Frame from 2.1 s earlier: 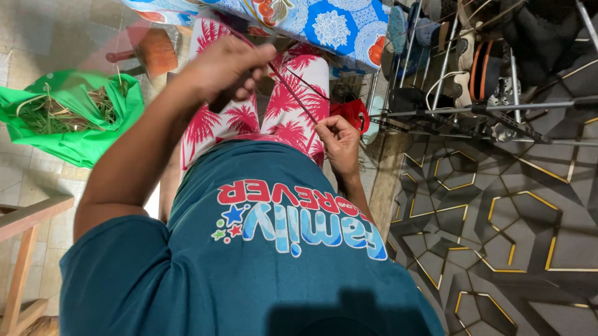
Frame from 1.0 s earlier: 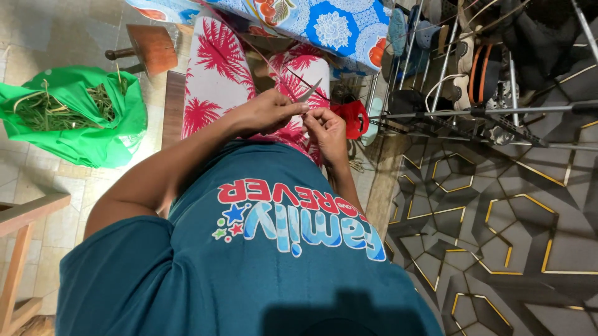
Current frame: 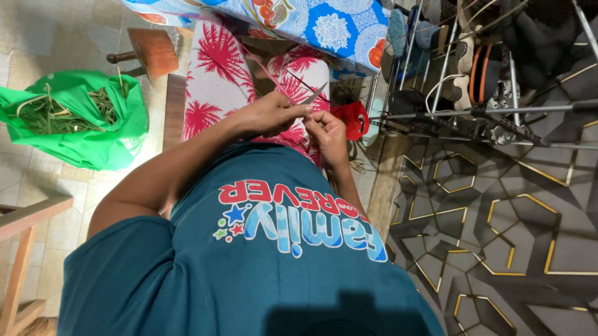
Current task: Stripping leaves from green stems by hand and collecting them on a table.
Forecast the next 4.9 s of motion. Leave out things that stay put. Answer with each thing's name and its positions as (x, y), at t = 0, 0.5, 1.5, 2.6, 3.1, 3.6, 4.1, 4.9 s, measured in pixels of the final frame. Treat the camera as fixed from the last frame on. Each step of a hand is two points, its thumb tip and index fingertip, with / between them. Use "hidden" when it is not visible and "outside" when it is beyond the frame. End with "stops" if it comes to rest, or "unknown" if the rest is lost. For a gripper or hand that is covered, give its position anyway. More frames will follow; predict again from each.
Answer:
small knife with wooden handle: (303, 105) (234, 58) (215, 47) (279, 120) (302, 105) (295, 100) (184, 58) (279, 107)
long thin red leaf strip: (283, 91) (292, 82) (286, 76) (292, 109) (304, 115) (301, 112) (281, 87) (301, 110)
left hand: (313, 107)/(279, 123) (272, 33)/(250, 70) (257, 12)/(239, 52) (297, 99)/(290, 120) (309, 113)/(295, 130) (303, 102)/(284, 125) (216, 18)/(200, 61) (303, 92)/(280, 116)
right hand: (306, 120)/(307, 123) (331, 131)/(331, 137) (330, 135)/(330, 136) (304, 109)/(297, 106) (306, 118)/(306, 113) (312, 122)/(313, 122) (340, 137)/(341, 138) (311, 125)/(311, 127)

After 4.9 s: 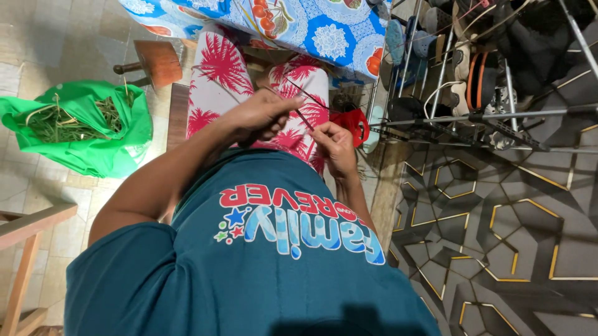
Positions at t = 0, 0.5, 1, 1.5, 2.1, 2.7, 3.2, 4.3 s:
small knife with wooden handle: (280, 114) (187, 55) (302, 108) (215, 60) (302, 106) (210, 54) (267, 123) (237, 80)
long thin red leaf strip: (302, 118) (281, 93) (303, 115) (285, 89) (289, 102) (281, 85) (295, 73) (276, 72)
left hand: (303, 100)/(281, 123) outside/(204, 44) (313, 108)/(290, 128) (247, 24)/(231, 53) (311, 109)/(282, 124) (242, 22)/(226, 48) (299, 96)/(282, 118) (261, 41)/(246, 73)
right hand: (312, 132)/(312, 134) (327, 139)/(327, 141) (306, 122)/(307, 123) (330, 140)/(330, 140) (303, 121)/(303, 124) (331, 139)/(331, 142) (335, 99)/(336, 97) (371, 153)/(369, 155)

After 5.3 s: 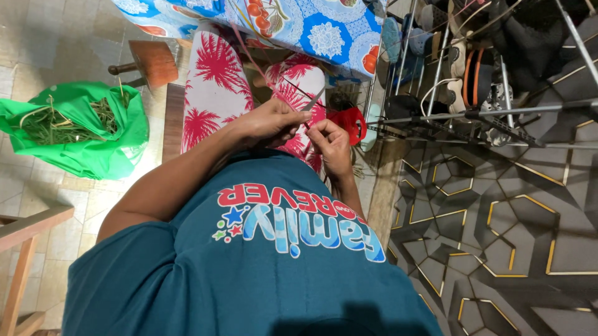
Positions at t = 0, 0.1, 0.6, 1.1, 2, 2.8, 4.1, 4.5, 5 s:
small knife with wooden handle: (303, 110) (305, 111) (236, 89) (304, 112) (263, 121) (248, 76) (289, 121) (247, 96) (280, 125)
long thin red leaf strip: (277, 91) (278, 94) (279, 96) (279, 96) (286, 76) (283, 106) (303, 110) (297, 101) (284, 101)
left hand: (310, 115)/(292, 133) (311, 117)/(291, 135) (265, 59)/(251, 88) (310, 117)/(289, 135) (301, 116)/(279, 128) (261, 61)/(245, 100) (311, 101)/(299, 121) (274, 67)/(257, 90) (306, 101)/(289, 125)
right hand: (310, 128)/(310, 133) (313, 134)/(313, 137) (325, 146)/(323, 149) (304, 129)/(305, 133) (320, 127)/(319, 130) (331, 145)/(332, 148) (318, 124)/(320, 121) (340, 141)/(344, 137) (306, 116)/(308, 115)

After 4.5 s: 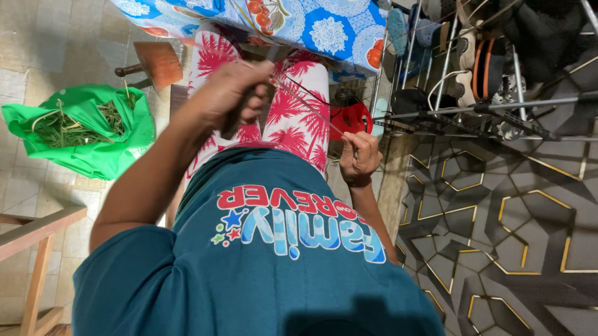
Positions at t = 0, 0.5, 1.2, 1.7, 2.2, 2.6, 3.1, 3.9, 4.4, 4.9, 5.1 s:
small knife with wooden handle: (248, 95) (282, 123) (218, 82) (286, 119) (273, 111) (230, 67) (310, 113) (286, 95) (302, 111) (304, 122) (305, 120)
long thin red leaf strip: (299, 99) (286, 99) (272, 83) (296, 104) (305, 108) (274, 60) (297, 91) (298, 111) (283, 99) (286, 104) (287, 109)
left hand: (274, 65)/(257, 89) (308, 99)/(292, 123) (243, 38)/(231, 72) (314, 103)/(295, 122) (300, 85)/(282, 108) (253, 40)/(242, 69) (313, 122)/(297, 139) (294, 101)/(274, 136) (311, 120)/(288, 140) (310, 128)/(289, 142) (306, 128)/(290, 139)
right hand: (344, 138)/(348, 134) (309, 113)/(311, 112) (329, 135)/(332, 132) (307, 115)/(310, 115) (323, 129)/(326, 126) (342, 132)/(342, 133) (309, 127)/(311, 126) (336, 132)/(336, 132) (320, 140)/(326, 116) (306, 138)/(306, 139) (312, 135)/(312, 135)

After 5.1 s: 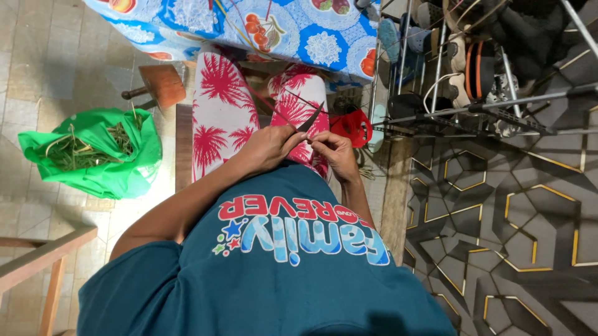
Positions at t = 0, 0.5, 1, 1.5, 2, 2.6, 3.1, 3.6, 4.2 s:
small knife with wooden handle: (303, 129) (292, 125) (300, 125) (300, 130) (299, 131) (291, 135) (297, 133) (299, 130) (302, 142)
long thin red leaf strip: (285, 119) (270, 110) (309, 129) (312, 134) (313, 140) (348, 105) (278, 115) (269, 115) (318, 138)
left hand: (304, 136)/(290, 148) (298, 133)/(280, 144) (304, 134)/(290, 143) (303, 137)/(292, 145) (301, 138)/(289, 145) (307, 147)/(284, 150) (309, 143)/(292, 148) (301, 138)/(291, 147) (306, 149)/(290, 154)
right hand: (311, 143)/(311, 143) (299, 141)/(298, 138) (305, 127)/(305, 129) (320, 119)/(318, 120) (324, 116)/(323, 116) (351, 127)/(350, 128) (302, 142)/(302, 142) (300, 134)/(300, 137) (330, 125)/(329, 126)

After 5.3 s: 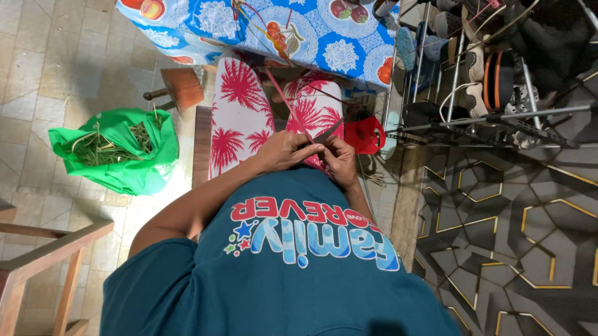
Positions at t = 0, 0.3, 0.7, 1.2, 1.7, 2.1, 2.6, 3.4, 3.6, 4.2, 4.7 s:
small knife with wooden handle: (319, 139) (318, 140) (318, 147) (322, 148) (315, 143) (317, 151) (307, 140) (311, 126) (304, 119) (318, 133) (312, 126)
long thin red leaf strip: (297, 121) (292, 125) (337, 146) (347, 156) (283, 117) (289, 119) (336, 167) (304, 125) (298, 117) (294, 111) (315, 131)
left hand: (320, 148)/(303, 155) (321, 149)/(307, 154) (318, 152)/(305, 156) (325, 162)/(324, 144) (312, 156)/(319, 137) (313, 159)/(323, 142) (311, 152)/(314, 139) (320, 138)/(312, 142) (314, 123)/(301, 139) (320, 143)/(306, 156) (320, 131)/(307, 152)
right hand: (318, 145)/(319, 147) (326, 137)/(325, 140) (349, 131)/(347, 131) (350, 150)/(350, 149) (327, 149)/(323, 150) (327, 156)/(326, 160) (348, 163)/(346, 167) (319, 141)/(317, 136) (321, 141)/(320, 137) (315, 141)/(318, 143) (331, 128)/(330, 130)

